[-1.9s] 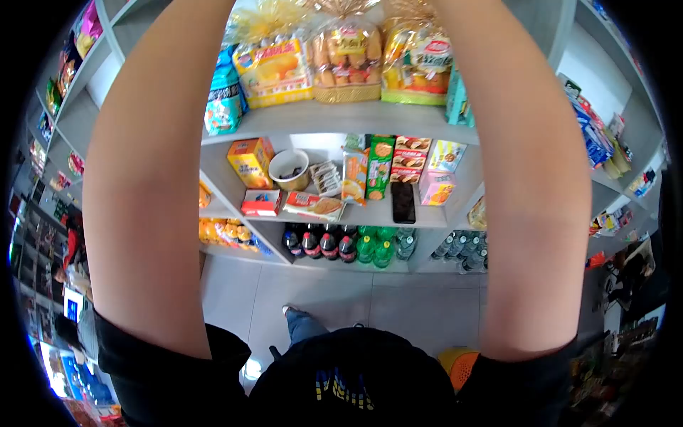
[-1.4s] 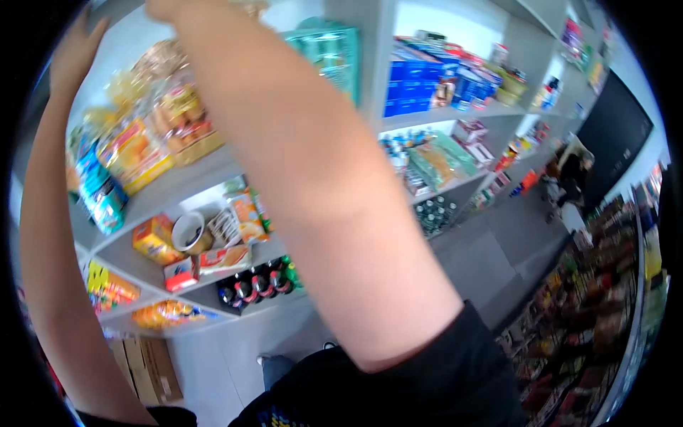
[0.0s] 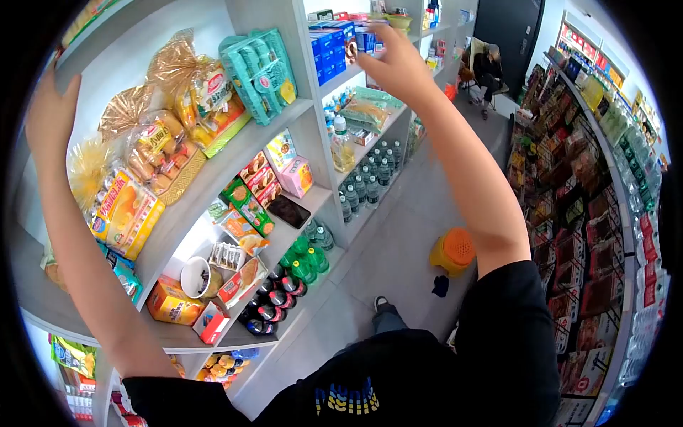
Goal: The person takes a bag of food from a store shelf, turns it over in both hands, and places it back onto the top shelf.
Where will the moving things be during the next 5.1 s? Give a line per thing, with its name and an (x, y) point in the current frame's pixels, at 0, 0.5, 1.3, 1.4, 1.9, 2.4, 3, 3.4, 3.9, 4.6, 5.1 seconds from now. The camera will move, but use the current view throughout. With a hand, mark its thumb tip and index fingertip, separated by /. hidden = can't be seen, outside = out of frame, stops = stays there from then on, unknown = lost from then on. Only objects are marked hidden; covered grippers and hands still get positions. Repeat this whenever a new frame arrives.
green and clear bag of toasted rice: (371, 108) (371, 108) (374, 102) (373, 104) (371, 105) (387, 93) (404, 105) (363, 154) (306, 237) (268, 276) (266, 280)
right hand: (361, 60)/(372, 34) (414, 112)/(417, 112) (384, 107)/(382, 116) (382, 105)/(381, 115) (377, 109)/(381, 114) (392, 102)/(392, 104) (419, 119)/(413, 118) (396, 179)/(381, 167) (365, 255)/(339, 233) (329, 286)/(301, 269) (322, 277)/(302, 270)

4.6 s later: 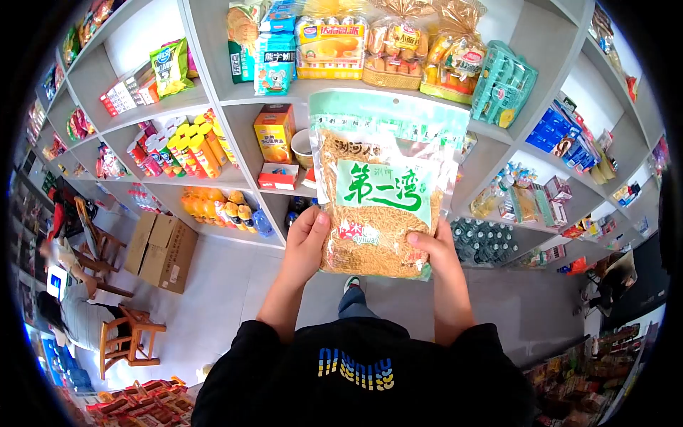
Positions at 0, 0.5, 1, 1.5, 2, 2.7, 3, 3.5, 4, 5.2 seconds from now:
green and clear bag of toasted rice: (383, 185) (378, 185) (377, 191) (374, 191) (374, 190) (371, 189) (376, 190) (388, 196) (384, 198) (380, 202)
left hand: (326, 212)/(332, 228) (308, 211)/(318, 226) (307, 218)/(323, 224) (307, 213)/(326, 214) (311, 207)/(331, 201) (309, 202)/(326, 198) (318, 205)/(335, 202) (341, 219)/(341, 212) (371, 246)/(363, 218) (339, 225)/(350, 222)
right hand: (410, 236)/(406, 208) (411, 227)/(403, 210) (435, 216)/(412, 211) (434, 214)/(414, 216) (430, 227)/(419, 241) (431, 222)/(427, 236) (434, 222)/(416, 218) (410, 249)/(412, 220) (410, 251)/(414, 220) (408, 246)/(406, 224)

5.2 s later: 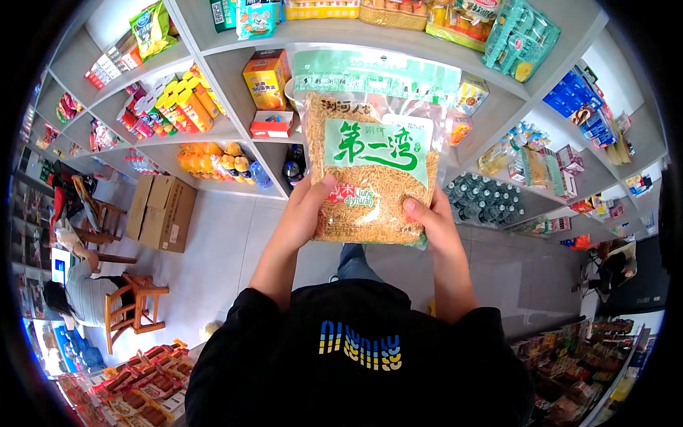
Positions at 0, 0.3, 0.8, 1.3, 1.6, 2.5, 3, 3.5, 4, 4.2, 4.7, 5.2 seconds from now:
green and clear bag of toasted rice: (375, 147) (365, 145) (371, 144) (373, 135) (386, 124) (335, 134) (319, 141) (332, 140) (345, 146) (345, 145) (362, 140) (366, 145)
left hand: (325, 173)/(341, 170) (310, 172)/(336, 172) (318, 169)/(340, 167) (310, 163)/(320, 149) (303, 177)/(298, 148) (342, 200)/(326, 150) (291, 186)/(321, 167) (268, 178)/(302, 158) (277, 181)/(317, 168) (279, 178)/(316, 168) (330, 215)/(332, 178) (342, 220)/(338, 182)
right hand: (407, 201)/(406, 175) (400, 196)/(398, 172) (403, 197)/(403, 175) (405, 192)/(410, 165) (405, 179)/(417, 158) (339, 212)/(368, 162) (341, 228)/(350, 184) (414, 175)/(414, 150) (393, 204)/(388, 169) (392, 206)/(386, 171) (397, 210)/(400, 173) (400, 217)/(404, 177)

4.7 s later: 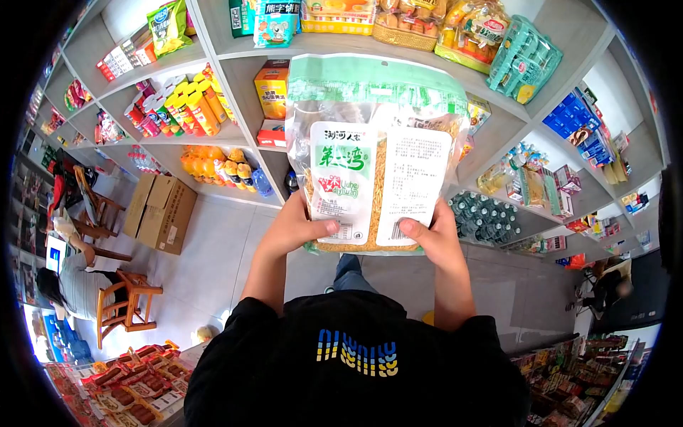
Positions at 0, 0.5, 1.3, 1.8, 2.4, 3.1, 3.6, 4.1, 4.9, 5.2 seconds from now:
green and clear bag of toasted rice: (372, 155) (376, 160) (390, 165) (388, 163) (380, 164) (361, 161) (362, 164) (347, 164) (365, 165) (364, 168)
left hand: (339, 224)/(341, 190) (349, 229)/(347, 194) (330, 179)/(356, 196) (328, 173)/(355, 197) (316, 172)/(346, 187) unknown
right hand: (401, 223)/(406, 188) (404, 230)/(409, 192) (423, 217)/(420, 189) (425, 211)/(419, 187) (427, 205)/(411, 191) (408, 205)/(397, 184) (401, 219)/(394, 190) (388, 217)/(382, 189) (406, 218)/(398, 190) (406, 223)/(399, 195)

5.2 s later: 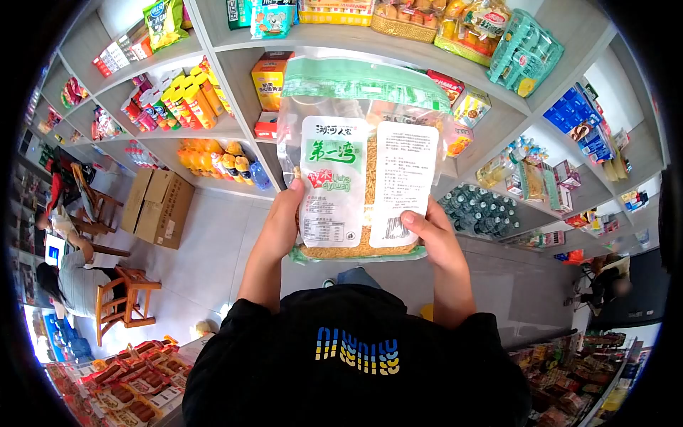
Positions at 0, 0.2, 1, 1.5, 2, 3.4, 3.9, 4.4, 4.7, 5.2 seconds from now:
green and clear bag of toasted rice: (362, 159) (368, 163) (402, 188) (385, 191) (371, 168) (364, 161) (353, 175) (353, 161) (365, 155) (394, 126)
right hand: (405, 215)/(397, 186) (410, 220)/(402, 190) (438, 226)/(428, 204) (428, 225)/(415, 206) (449, 246)/(420, 197) (378, 258)/(372, 240) (370, 258)/(363, 237) (395, 249)/(381, 217) (416, 231)/(405, 192) (420, 212)/(425, 175)

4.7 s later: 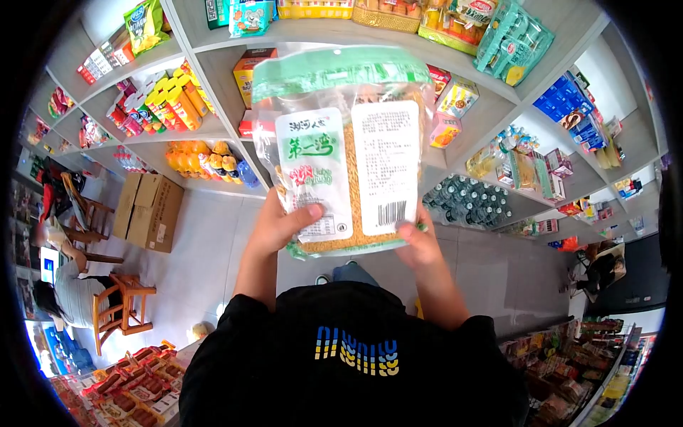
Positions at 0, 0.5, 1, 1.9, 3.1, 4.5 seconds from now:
green and clear bag of toasted rice: (345, 152) (375, 120) (392, 101) (342, 124) (339, 134) (381, 152)
left hand: (319, 206)/(319, 174) (325, 180)/(309, 143) (386, 206)/(364, 146) (365, 193)/(338, 145) (318, 183)/(323, 162) (337, 179)/(341, 162)
right hand: (401, 227)/(389, 187) (404, 207)/(409, 169) (387, 181)/(418, 148) (346, 225)/(381, 169) (432, 203)/(449, 171) (435, 191)/(422, 177)

